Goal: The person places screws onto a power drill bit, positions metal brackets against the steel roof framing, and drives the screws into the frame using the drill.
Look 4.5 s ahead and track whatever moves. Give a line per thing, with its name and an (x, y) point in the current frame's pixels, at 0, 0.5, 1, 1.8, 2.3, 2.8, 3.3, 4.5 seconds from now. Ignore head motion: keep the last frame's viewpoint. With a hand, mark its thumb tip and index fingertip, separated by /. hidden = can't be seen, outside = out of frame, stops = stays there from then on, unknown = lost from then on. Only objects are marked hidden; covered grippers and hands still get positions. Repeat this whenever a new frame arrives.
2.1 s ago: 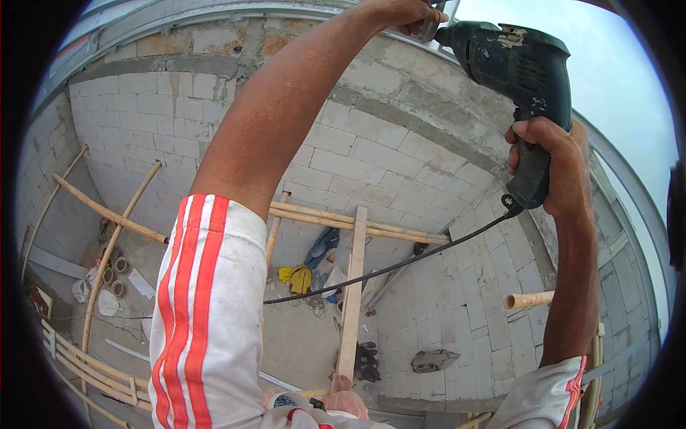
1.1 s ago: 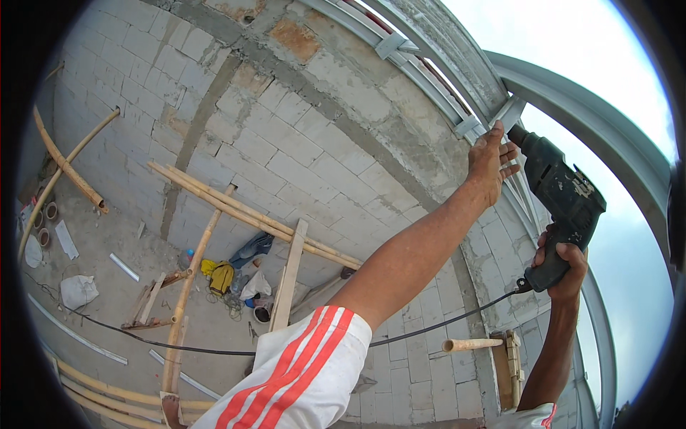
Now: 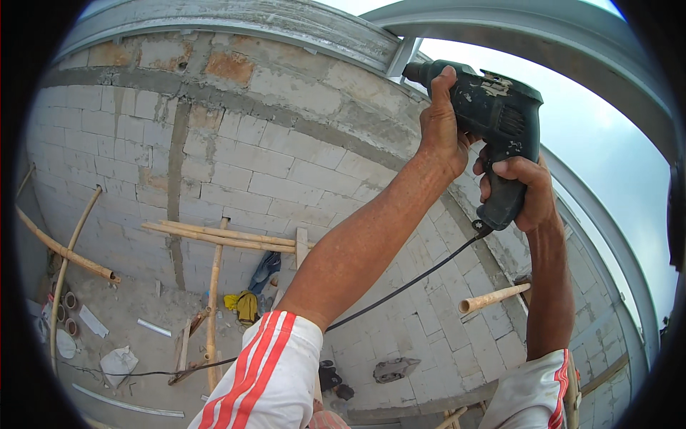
dark teal corded power drill: (496, 109) (492, 105) (490, 105) (488, 105) (483, 104) (481, 101) stops
short galvanized metal bracket: (403, 57) (403, 57) (403, 57) (403, 57) (403, 57) (392, 74) (391, 72) (399, 47)
left hand: (446, 70)/(470, 85) (444, 69)/(467, 82) (437, 70)/(467, 79) (435, 72)/(465, 79) (397, 89)/(407, 118) (419, 82)/(427, 76) (411, 90)/(418, 82) (427, 106)/(435, 96)
right hand: (502, 165)/(486, 146) (501, 163)/(488, 151) (501, 161)/(489, 155) (496, 164)/(487, 153) (493, 168)/(488, 160) (491, 166)/(488, 160) (491, 168)/(488, 162) (483, 162)/(477, 162)

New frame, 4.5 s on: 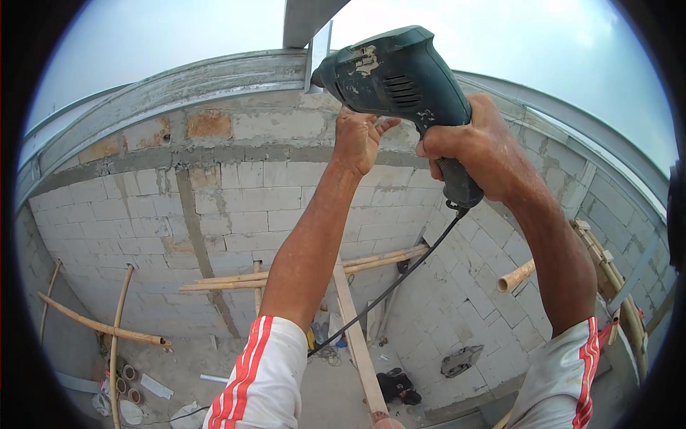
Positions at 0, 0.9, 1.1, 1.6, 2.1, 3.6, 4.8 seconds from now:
dark teal corded power drill: (394, 80) (394, 78) (396, 76) (402, 71) (402, 69) (389, 78) (424, 349)
short galvanized metal bracket: (318, 56) (312, 51) (313, 49) (323, 63) (320, 64) (307, 68) (350, 89)
left hand: (373, 101)/(378, 86) outside outside outside outside outside (179, 15)/(197, 14)
right hand: (423, 143)/(428, 143) (420, 143)/(425, 143) (422, 144)/(428, 145) (433, 147)/(437, 135) (442, 143)/(439, 123) (444, 139)/(447, 116) (436, 376)/(422, 371)

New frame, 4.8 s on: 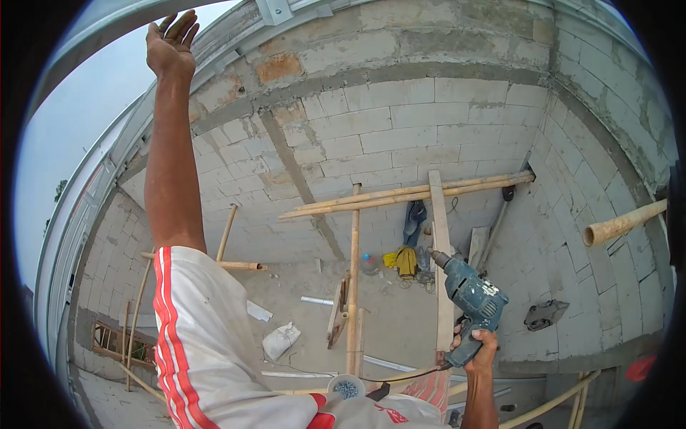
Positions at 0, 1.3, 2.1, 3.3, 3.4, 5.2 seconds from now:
dark teal corded power drill: (476, 295) (445, 323) (440, 321) (444, 301) (443, 298) (475, 233)
small self-drilling screw: hidden hidden (347, 353) (370, 247) (367, 244) (394, 179)
left hand: (156, 28)/(175, 14) (345, 400)/(344, 399) (348, 345)/(352, 347) (360, 245)/(366, 243) (361, 243)/(368, 243) unknown
right hand: (477, 333)/(467, 320) (443, 352)/(435, 345) (444, 348)/(436, 342) (455, 351)/(431, 325) (453, 350)/(431, 321) (492, 280)/(466, 263)

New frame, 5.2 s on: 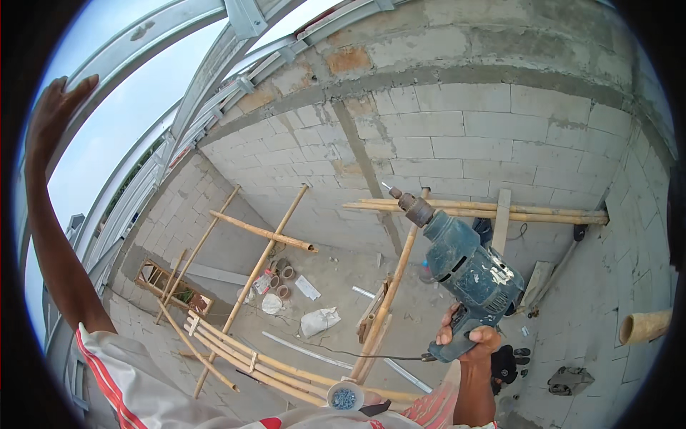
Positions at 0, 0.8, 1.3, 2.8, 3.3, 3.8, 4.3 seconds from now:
dark teal corded power drill: (475, 271) (422, 47) outside outside outside outside outside
small self-drilling screw: (385, 186) (264, 17) outside outside stops
left hand: (90, 80)/(62, 88) (95, 95)/(67, 122) (96, 92)/(69, 115) (96, 89)/(69, 106) (97, 89)/(70, 106) (97, 90)/(67, 104) (91, 90)/(73, 103)
right hand: (475, 338)/(452, 306) (482, 131)/(421, 104) outside/(351, 12) outside outside outside outside

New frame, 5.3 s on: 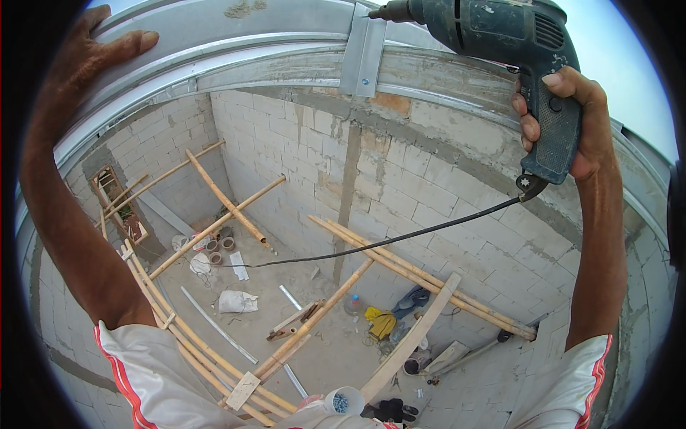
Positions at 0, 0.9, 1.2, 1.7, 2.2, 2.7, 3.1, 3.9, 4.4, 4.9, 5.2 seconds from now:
dark teal corded power drill: (504, 30) (504, 35) (504, 35) (505, 35) (501, 34) (500, 34) (498, 32) (493, 36) (489, 35) (515, 80) (548, 163)
left hand: (142, 50)/(104, 31) (146, 48)/(105, 31) (146, 45)/(105, 28) (149, 45)/(107, 28) (147, 39)/(108, 25) (152, 40)/(113, 25) (156, 40)/(117, 25) (161, 40)/(124, 29) (147, 37)/(113, 24) (159, 26)/(118, 34) (153, 38)/(115, 36)
right hand: (552, 77)/(517, 87) (548, 86)/(518, 95) (548, 86)/(518, 95) (547, 85)/(518, 96) (544, 83)/(514, 94) (543, 83)/(512, 94) (542, 84)/(512, 95) (533, 85)/(504, 95) (526, 89)/(500, 95) (533, 153)/(500, 139) (550, 268)/(521, 211)

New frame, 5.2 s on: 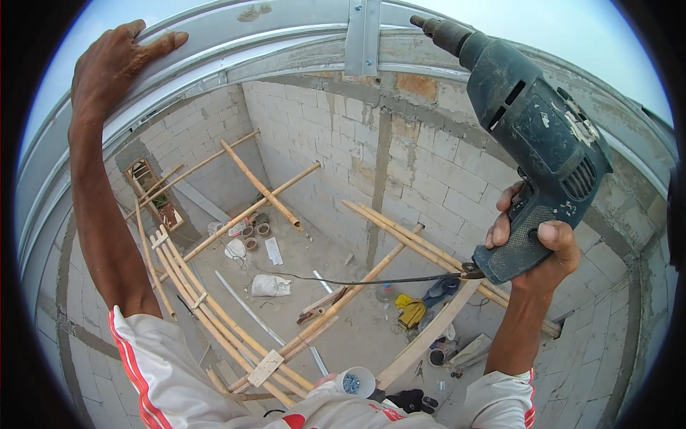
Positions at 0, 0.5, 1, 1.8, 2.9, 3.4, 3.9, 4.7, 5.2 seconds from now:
dark teal corded power drill: (536, 123) (536, 170) (508, 197) (477, 230) (448, 236) (508, 210) outside (509, 9) (513, 21)
left hand: (180, 42)/(145, 42) (178, 41)/(143, 50) (176, 37)/(140, 49) (179, 39)/(137, 50) (173, 36)/(137, 43) (177, 35)/(149, 28) (174, 42)/(147, 24) (188, 117)/(172, 87) (367, 376)/(370, 376)
right hand: (545, 230)/(516, 174) (534, 269)/(501, 215) (511, 276)/(483, 239) (477, 294)/(462, 257) (459, 283)/(440, 266) (518, 286)/(489, 253) (577, 20)/(545, 1) outside outside

